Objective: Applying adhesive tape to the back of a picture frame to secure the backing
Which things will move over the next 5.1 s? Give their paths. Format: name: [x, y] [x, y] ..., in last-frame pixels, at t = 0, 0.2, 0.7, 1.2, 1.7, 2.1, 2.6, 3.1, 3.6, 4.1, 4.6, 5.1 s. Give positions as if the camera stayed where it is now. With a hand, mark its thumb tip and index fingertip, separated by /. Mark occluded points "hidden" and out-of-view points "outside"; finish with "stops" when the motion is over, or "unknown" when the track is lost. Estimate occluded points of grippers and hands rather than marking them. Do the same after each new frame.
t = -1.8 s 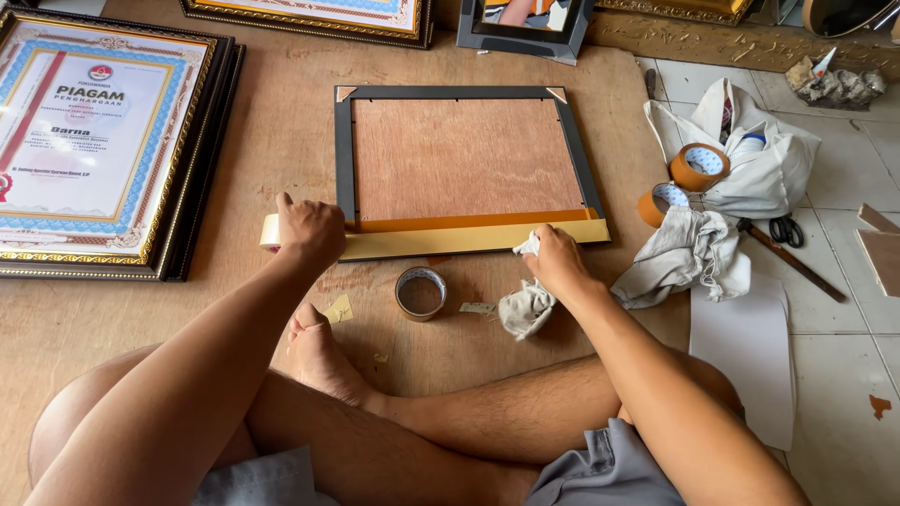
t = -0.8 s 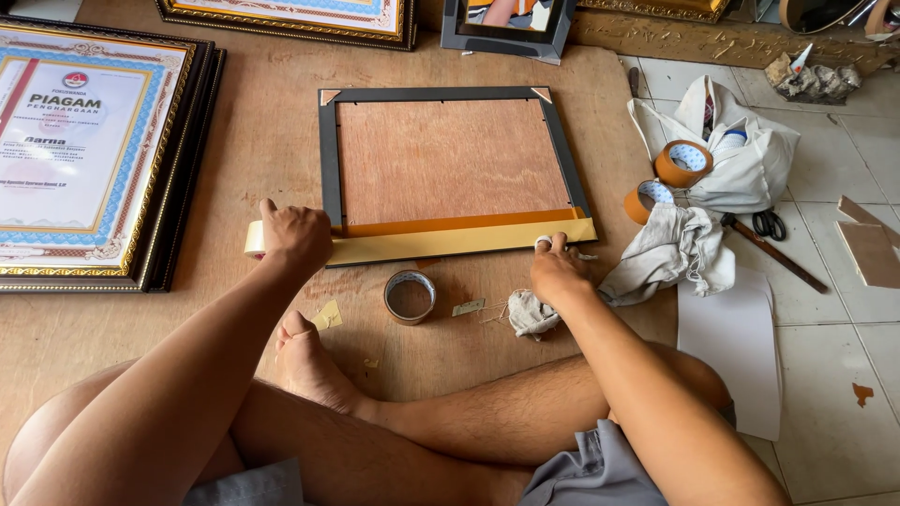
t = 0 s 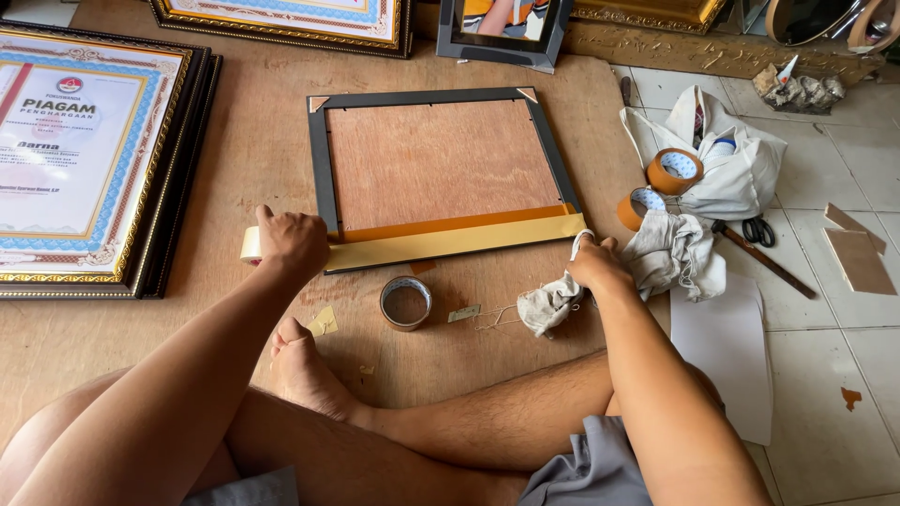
small white rag: [550, 301] [551, 299] [557, 291] [540, 303] [549, 305] [532, 280] [473, 281] [536, 292] [543, 279] [481, 258] [443, 264] [446, 261]
nearly empty brown tape roll: [405, 302] [405, 302] [405, 302] [405, 302] [405, 302] [405, 302] [364, 311] [338, 319] stops
right hand: [573, 261]/[589, 242] [576, 256]/[589, 232] [575, 238]/[570, 218] [532, 251]/[526, 234] [547, 250]/[543, 226] [473, 270]/[460, 250] [399, 278]/[383, 261] [534, 248]/[532, 228] [547, 254]/[546, 229] [413, 271]/[392, 253] [372, 274]/[348, 259] [378, 284]/[351, 270]

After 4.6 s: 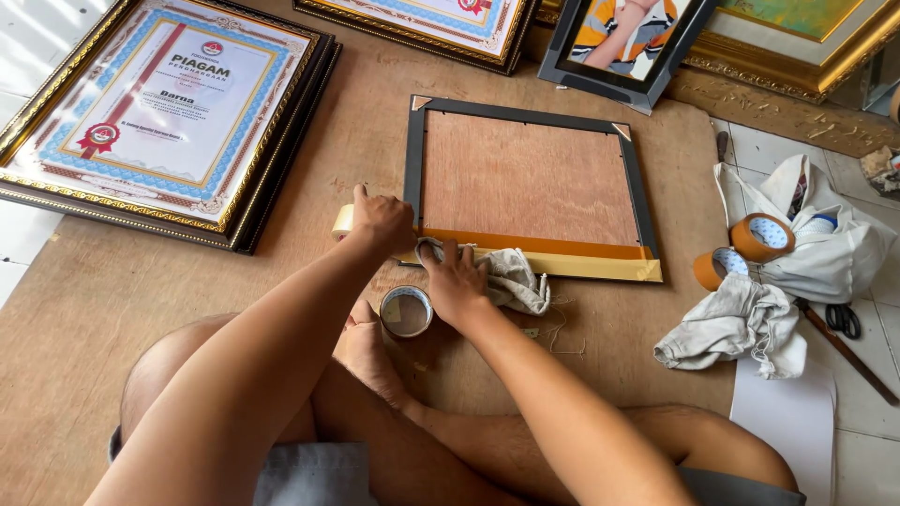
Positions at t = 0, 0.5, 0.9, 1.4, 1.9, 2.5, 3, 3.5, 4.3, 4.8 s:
small white rag: [512, 280] [515, 277] [504, 276] [502, 276] [509, 276] [503, 281] [505, 281] [569, 277] [602, 311] [602, 296]
beige tape roll: [346, 222] [342, 228] [343, 226] [337, 227] [337, 228] [335, 231] [337, 232] [333, 229] stops
left hand: [408, 232]/[400, 230] [406, 227]/[398, 227] [402, 231]/[395, 229] [396, 229]/[391, 227] [395, 233]/[392, 228] [392, 227]/[390, 231] [393, 226]/[391, 231] [392, 225]/[389, 226] [389, 233]/[389, 235] [393, 243]/[393, 233]
right hand: [442, 275]/[421, 255] [445, 285]/[422, 266] [432, 269]/[404, 258] [436, 275]/[400, 267] [446, 282]/[416, 274] [426, 263]/[396, 251] [432, 267]/[411, 248] [554, 278]/[538, 261] [639, 293]/[663, 267] [537, 281]/[535, 257]

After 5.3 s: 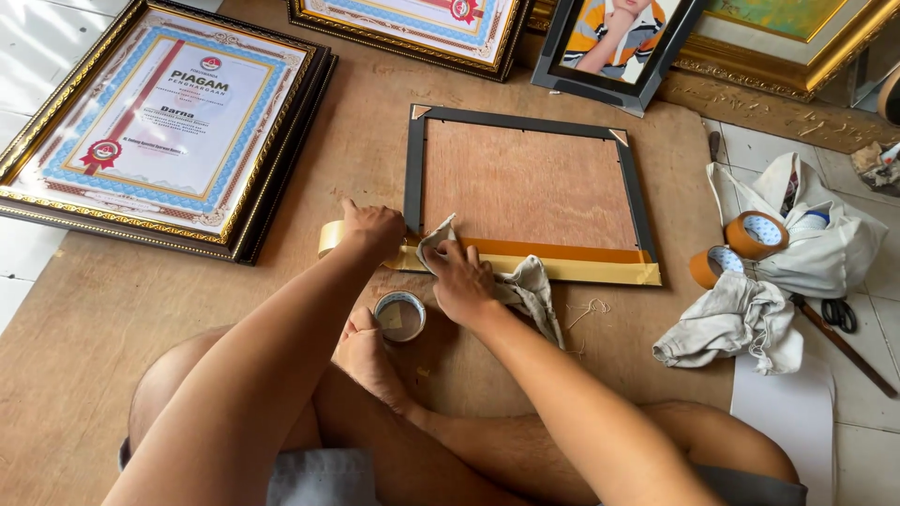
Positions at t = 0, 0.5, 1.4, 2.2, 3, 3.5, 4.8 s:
small white rag: [526, 290] [528, 293] [612, 311] [610, 318] [502, 282] [522, 284] [616, 291]
small razor blade: [521, 335] [521, 335] [521, 335] [521, 335] hidden hidden [491, 287]
right hand: [443, 283]/[423, 255] [448, 283]/[426, 262] [626, 278]/[621, 266] [629, 301]/[650, 271] [441, 277]/[412, 257] [463, 289]/[433, 276] [489, 301]/[499, 303]

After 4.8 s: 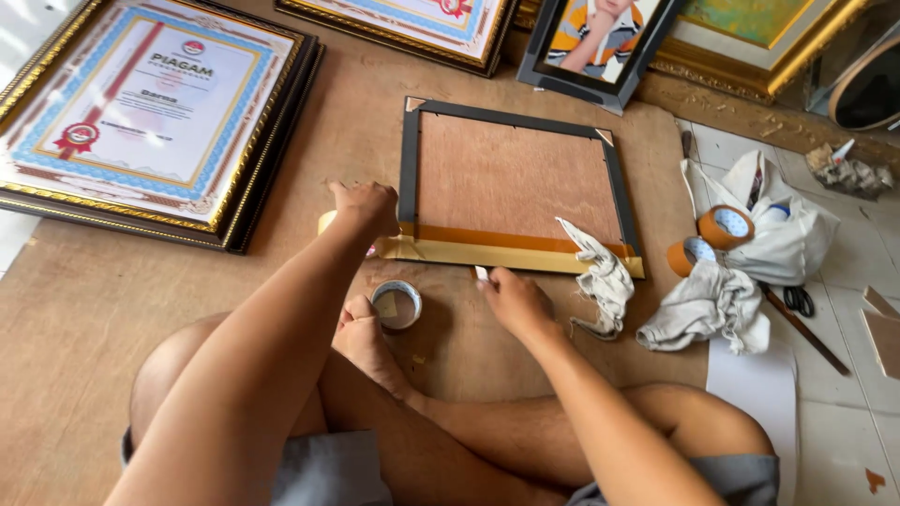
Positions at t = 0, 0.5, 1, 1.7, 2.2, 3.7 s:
small white rag: [603, 282] [603, 282] [603, 282] [603, 282] [603, 282] [601, 257]
beige tape roll: [332, 226] [327, 226] [324, 230] [324, 228] [391, 219] [510, 283]
small razor blade: [482, 274] [402, 237] [410, 239] [423, 243] [423, 258] [537, 321]
left hand: [391, 222]/[385, 209] [389, 227]/[390, 221] [381, 229]/[380, 219] [378, 212]/[372, 203] [417, 229]/[417, 205] [507, 326]/[526, 301]
right hand: [481, 288]/[490, 290] [395, 244]/[399, 248] [396, 236]/[400, 240] [419, 253]/[423, 255] [425, 268]/[430, 272] [590, 255]/[600, 240]

